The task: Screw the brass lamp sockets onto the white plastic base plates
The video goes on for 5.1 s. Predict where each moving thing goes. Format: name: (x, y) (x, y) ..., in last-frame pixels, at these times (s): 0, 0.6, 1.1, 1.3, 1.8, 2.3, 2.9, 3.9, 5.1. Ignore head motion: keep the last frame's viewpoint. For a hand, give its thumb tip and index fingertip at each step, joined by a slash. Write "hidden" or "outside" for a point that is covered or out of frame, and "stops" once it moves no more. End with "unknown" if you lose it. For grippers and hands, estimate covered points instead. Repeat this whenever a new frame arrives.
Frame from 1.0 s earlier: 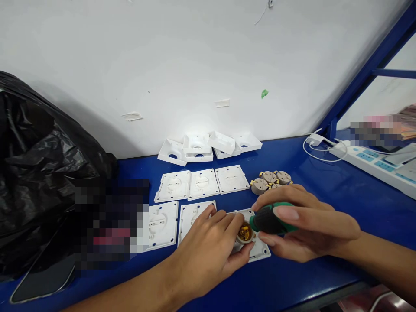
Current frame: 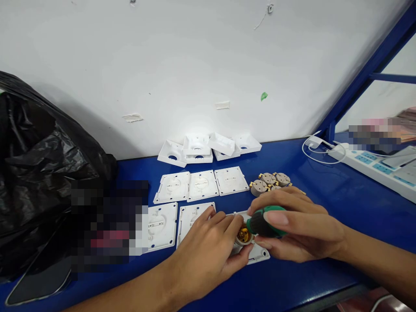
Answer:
green and black screwdriver: (264, 223) (261, 222) (251, 226) (250, 231) (254, 233) (252, 232) (249, 233) (256, 239) (259, 241)
left hand: (247, 244)/(244, 235) (245, 243)/(244, 238) (249, 246)/(247, 235) (251, 249)/(246, 233) (251, 247)/(246, 234) (251, 248)/(245, 232) (251, 247)/(244, 231) (251, 249)/(243, 237) (250, 249)/(241, 246)
right hand: (265, 238)/(248, 219) (268, 240)/(246, 216) (259, 238)/(240, 216) (260, 240)/(229, 218) (260, 239)/(248, 236) (262, 239)/(234, 231) (261, 241)/(231, 225) (259, 239)/(245, 233) (265, 240)/(244, 230)

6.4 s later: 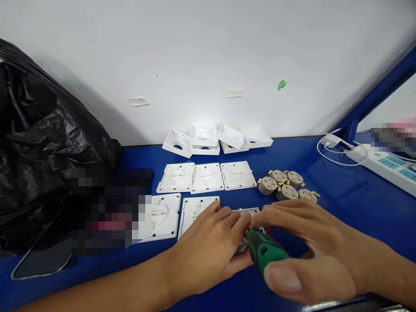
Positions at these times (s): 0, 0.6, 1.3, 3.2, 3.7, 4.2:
green and black screwdriver: (263, 250) (263, 250) (263, 249) (264, 255) (268, 264) (270, 267)
right hand: (269, 248)/(250, 239) (266, 245)/(245, 235) (269, 245)/(247, 237) (264, 250)/(244, 237) (262, 244)/(261, 254) (270, 240)/(273, 260)

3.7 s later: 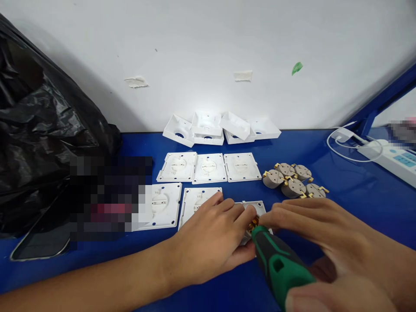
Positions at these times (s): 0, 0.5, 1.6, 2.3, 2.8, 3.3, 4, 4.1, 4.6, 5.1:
green and black screwdriver: (276, 262) (278, 265) (278, 268) (275, 263) (272, 259) (271, 259) (274, 266) (275, 266) (274, 270) (273, 270)
left hand: (261, 239)/(251, 226) (258, 240)/(251, 223) (256, 237)/(252, 223) (257, 242)/(252, 225) (256, 242)/(253, 224) (260, 245)/(251, 227) (255, 238)/(250, 226) (254, 236)/(250, 226) (248, 236)/(249, 228) (256, 248)/(250, 227)
right hand: (270, 240)/(266, 250) (279, 237)/(280, 257) (280, 236)/(283, 260) (279, 234)/(280, 256) (284, 252)/(264, 249) (273, 258)/(251, 244) (276, 243)/(279, 257) (276, 245)/(280, 258) (292, 260)/(283, 265) (291, 264)/(264, 246)

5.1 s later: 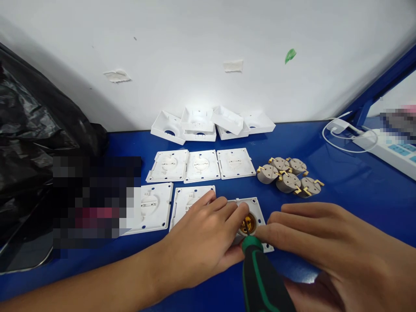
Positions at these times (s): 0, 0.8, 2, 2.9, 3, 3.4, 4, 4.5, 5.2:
green and black screwdriver: (262, 277) (261, 277) (263, 272) (277, 245) (290, 246) hidden (303, 210) (297, 201) (301, 220)
left hand: (251, 247)/(244, 225) (252, 243)/(245, 222) (250, 240)/(246, 215) (250, 238)/(245, 224) (250, 240)/(245, 225) (249, 241)/(241, 228) (250, 240)/(244, 223) (249, 241)/(244, 224) (249, 239)/(241, 231)
right hand: (280, 273)/(255, 249) (275, 268)/(255, 261) (283, 276)/(262, 265) (270, 246)/(257, 224) (278, 244)/(260, 229) unknown

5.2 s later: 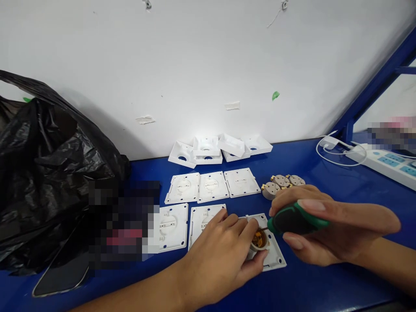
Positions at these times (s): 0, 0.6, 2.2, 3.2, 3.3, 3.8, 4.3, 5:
green and black screwdriver: (292, 220) (279, 220) (279, 223) (279, 223) (278, 223) (280, 213) stops
left hand: (263, 253)/(254, 246) (263, 253)/(259, 239) (265, 253)/(259, 239) (264, 253)/(258, 241) (264, 253)/(258, 240) (263, 252)/(256, 243) (263, 250)/(256, 244) (264, 251)/(257, 240)
right hand: (282, 234)/(298, 199) (278, 231)/(287, 205) (272, 233)/(277, 212) (276, 233)/(288, 208) (280, 235)/(290, 211) (282, 231)/(299, 204) unknown

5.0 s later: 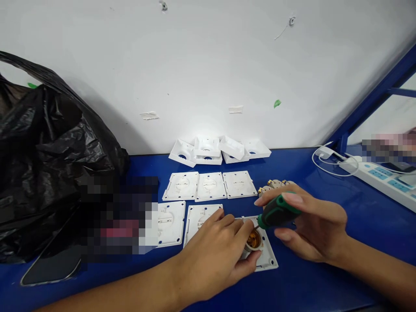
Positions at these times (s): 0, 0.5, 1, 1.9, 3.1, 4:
green and black screwdriver: (278, 212) (277, 213) (283, 222) (275, 197) (273, 210) (273, 210)
right hand: (275, 230)/(286, 197) (271, 227)/(280, 197) (274, 236)/(286, 202) (265, 212)/(279, 176) (265, 232)/(283, 193) (273, 229)/(282, 195)

